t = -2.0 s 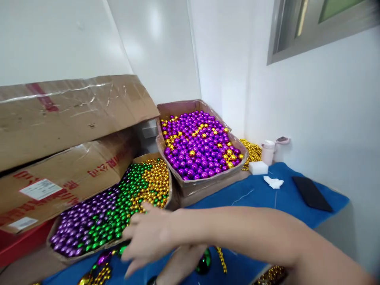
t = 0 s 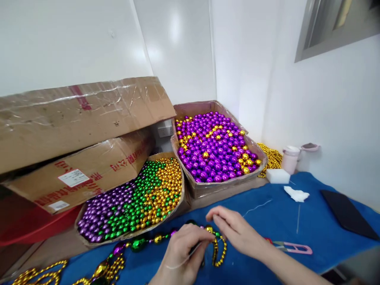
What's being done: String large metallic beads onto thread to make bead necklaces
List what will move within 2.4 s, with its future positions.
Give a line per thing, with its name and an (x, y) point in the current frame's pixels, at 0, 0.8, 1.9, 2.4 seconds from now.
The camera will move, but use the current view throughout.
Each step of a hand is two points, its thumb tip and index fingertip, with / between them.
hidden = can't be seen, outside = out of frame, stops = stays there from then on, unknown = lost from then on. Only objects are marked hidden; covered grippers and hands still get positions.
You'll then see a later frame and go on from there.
green, purple and gold bead necklace: (205, 236) (192, 241) (202, 245) (170, 229)
left hand: (207, 243)/(216, 242) (184, 239)/(186, 250) (200, 229)/(205, 242) (162, 162)/(163, 172)
right hand: (214, 225)/(208, 232) (211, 249)/(214, 260) (215, 228)/(210, 230) (186, 171)/(197, 179)

